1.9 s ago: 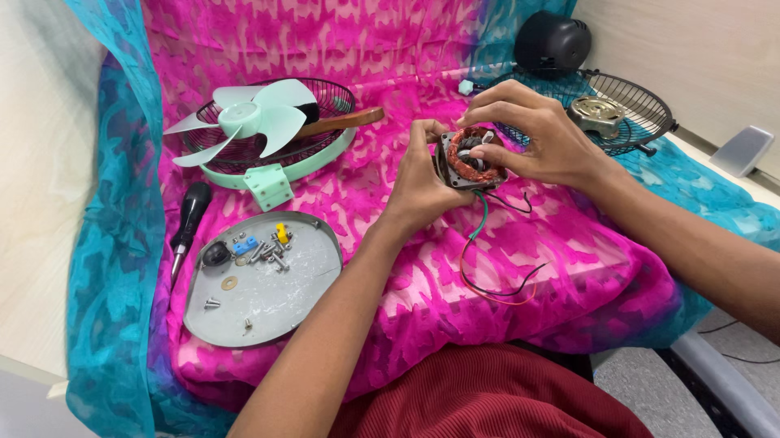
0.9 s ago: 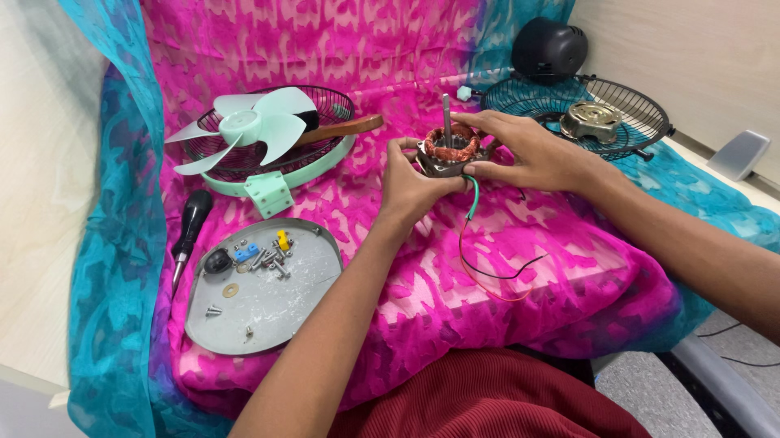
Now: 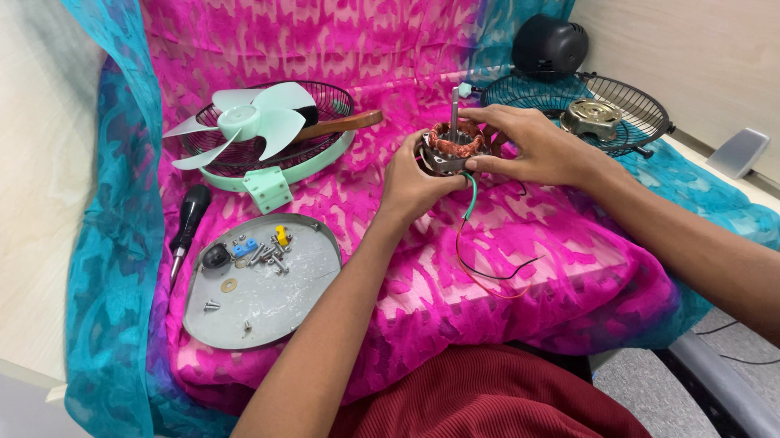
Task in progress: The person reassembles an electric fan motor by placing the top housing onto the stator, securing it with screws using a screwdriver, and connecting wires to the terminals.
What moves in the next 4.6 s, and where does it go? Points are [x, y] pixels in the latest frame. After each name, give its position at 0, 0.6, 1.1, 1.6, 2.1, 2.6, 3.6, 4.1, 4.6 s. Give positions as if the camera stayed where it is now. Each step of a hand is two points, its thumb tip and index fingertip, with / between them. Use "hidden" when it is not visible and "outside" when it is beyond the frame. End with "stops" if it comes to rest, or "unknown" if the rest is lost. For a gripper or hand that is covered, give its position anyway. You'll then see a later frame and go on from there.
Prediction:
fan motor body with copper coils and shaft: [453, 148] [453, 152] [454, 152] [454, 153] [454, 152] [462, 159] [467, 161] stops
left hand: [464, 182]/[435, 133] [467, 167]/[428, 122] [450, 149]/[424, 127] [447, 147]/[425, 134] [462, 158]/[427, 137] [482, 168]/[444, 133] [486, 174]/[446, 136] [490, 179]/[452, 138] [490, 181]/[446, 138]
right hand: [473, 167]/[459, 111] [472, 171]/[455, 113] [466, 166]/[453, 115] [467, 167]/[452, 120] [471, 161]/[455, 120] [472, 134]/[469, 122] [476, 135]/[472, 124] [477, 132]/[469, 116] [480, 135]/[489, 126]

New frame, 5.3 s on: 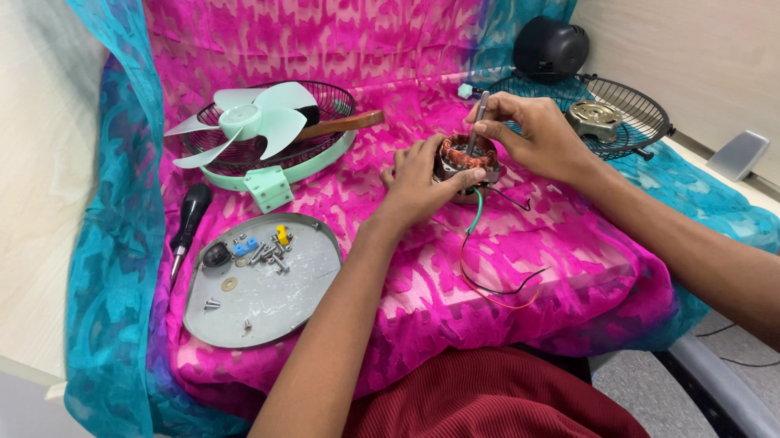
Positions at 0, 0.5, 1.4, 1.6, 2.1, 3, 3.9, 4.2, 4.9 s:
brass-colored motor top housing: [592, 118] [592, 118] [592, 118] [592, 118] [592, 118] [592, 118] [588, 118] [591, 103] [470, 100]
left hand: [481, 181]/[439, 137] [484, 180]/[438, 145] [480, 183]/[436, 146] [479, 193]/[435, 144] [460, 204]/[426, 140] [463, 199]/[432, 144] [441, 154]/[437, 140] [441, 152]/[436, 138] [458, 163]/[440, 137]
right hand: [477, 127]/[477, 122] [459, 131]/[471, 124] [458, 129]/[462, 68] [466, 166]/[449, 96] [466, 183]/[460, 139] [484, 129]/[466, 101] [587, 142]/[585, 99] [584, 129]/[602, 69] [474, 126]/[480, 77]

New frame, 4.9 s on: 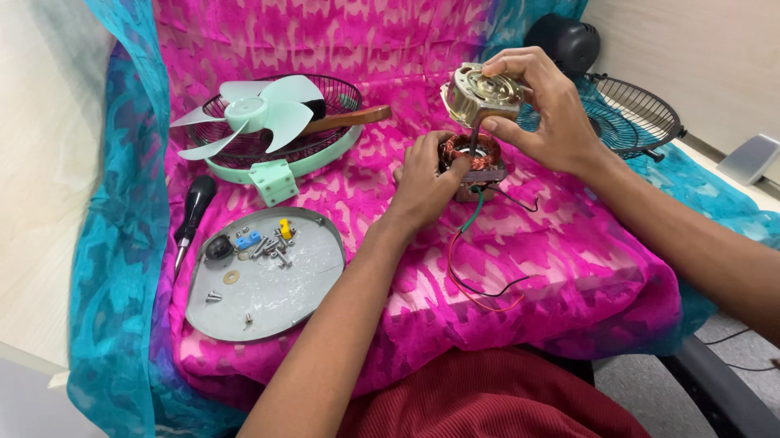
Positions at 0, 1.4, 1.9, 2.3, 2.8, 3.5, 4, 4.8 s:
brass-colored motor top housing: [483, 96] [475, 114] [477, 114] [476, 119] [478, 114] stops
left hand: [466, 161]/[448, 134] [464, 163]/[446, 141] [411, 122]/[421, 102] [416, 125]/[428, 109] [470, 176]/[439, 128] [482, 198]/[455, 133] stops
right hand: [484, 123]/[493, 73] [481, 133]/[483, 87] [507, 109]/[487, 91] [546, 77]/[508, 76] [523, 92]/[493, 73] [515, 93]/[495, 69] [525, 115]/[495, 88] [502, 130]/[494, 98]

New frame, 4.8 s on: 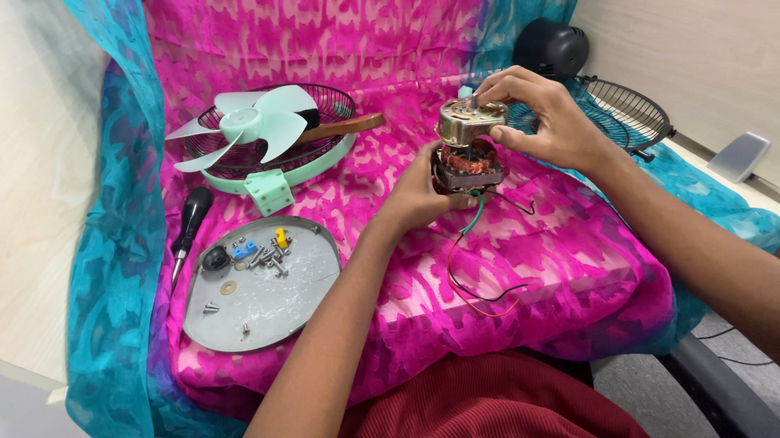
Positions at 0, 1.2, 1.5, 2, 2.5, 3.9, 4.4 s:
brass-colored motor top housing: [472, 122] [473, 120] [472, 121] [476, 120] [470, 119] [468, 146] [469, 149]
left hand: [476, 204]/[450, 141] [476, 203]/[421, 138] [472, 203]/[422, 138] [473, 201]/[430, 140] [471, 201]/[457, 147] [477, 146]/[444, 114] [476, 160]/[450, 124]
right hand: [492, 135]/[483, 104] [494, 140]/[487, 113] [495, 144]/[488, 113] [489, 141]/[488, 108] [484, 128]/[481, 97] [487, 156]/[489, 133] [493, 164]/[488, 143]

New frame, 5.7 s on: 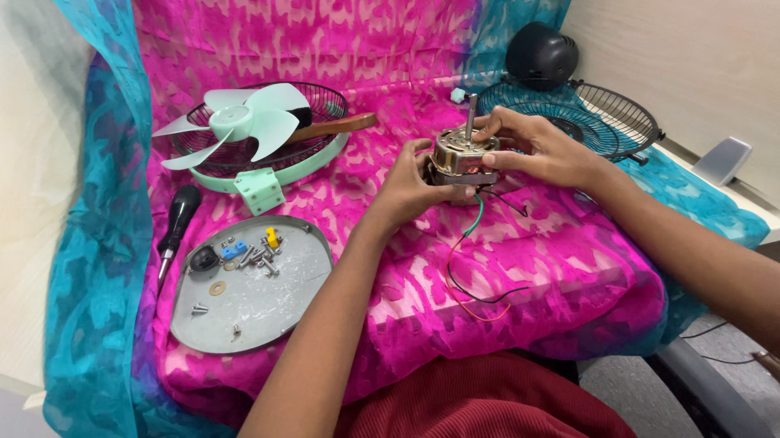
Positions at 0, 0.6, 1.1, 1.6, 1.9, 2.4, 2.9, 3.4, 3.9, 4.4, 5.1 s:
brass-colored motor top housing: [463, 150] [464, 153] [466, 153] [464, 152] [465, 153] [465, 151] [465, 151] [466, 153] [466, 154] [472, 135] [466, 152]
left hand: [467, 195]/[424, 139] [470, 178]/[444, 146] [457, 152]/[442, 142] [459, 153]/[446, 141] [458, 155]/[442, 143] [463, 157]/[445, 141] [464, 158]/[445, 141] [467, 160]/[446, 142] [468, 159]/[447, 141] [467, 160]/[420, 115] [437, 194]/[431, 178]
right hand: [488, 161]/[481, 143] [492, 139]/[479, 138] [484, 150]/[473, 127] [476, 191]/[467, 127] [482, 194]/[469, 123] [485, 197]/[472, 122] [482, 192]/[475, 124] [483, 186]/[476, 123] [483, 176]/[478, 125] [519, 109]/[503, 101] [448, 117]/[470, 62]

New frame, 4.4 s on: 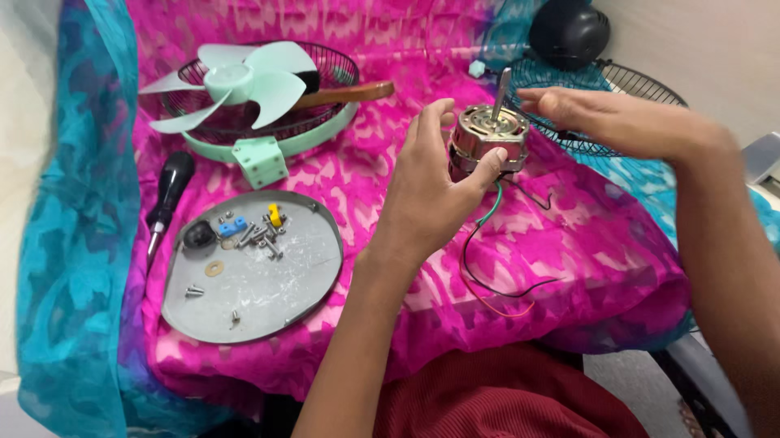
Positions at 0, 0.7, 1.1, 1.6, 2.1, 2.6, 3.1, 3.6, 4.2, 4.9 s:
fan motor body with copper coils and shaft: [483, 163] [479, 180] [479, 180] [479, 180] [479, 180] [479, 180] hidden hidden [483, 180] [489, 175]
brass-colored motor top housing: [491, 133] [483, 150] [483, 150] [483, 150] [483, 150] [483, 150] hidden hidden [484, 151] [490, 148]
black-handled screwdriver: [166, 202] [166, 202] [166, 202] [183, 190] [158, 142] [229, 41] [465, 102] [611, 135] [640, 149] [673, 118]
left hand: [493, 161]/[445, 108] [462, 195]/[455, 178] [249, 158]/[247, 149] [199, 202]/[171, 175] [171, 160]/[151, 116] [256, 68]/[283, 12] [614, 143]/[627, 165] [601, 145]/[624, 118] [492, 194]/[449, 143] [518, 178]/[462, 123]
right hand: [549, 108]/[527, 98] [483, 114]/[511, 54] [374, 225]/[368, 211] [368, 246]/[370, 231] [369, 249]/[370, 233] [376, 215]/[380, 173] [456, 169]/[469, 110] [559, 117]/[551, 84] [614, 123]/[580, 130] [636, 97]/[594, 130]

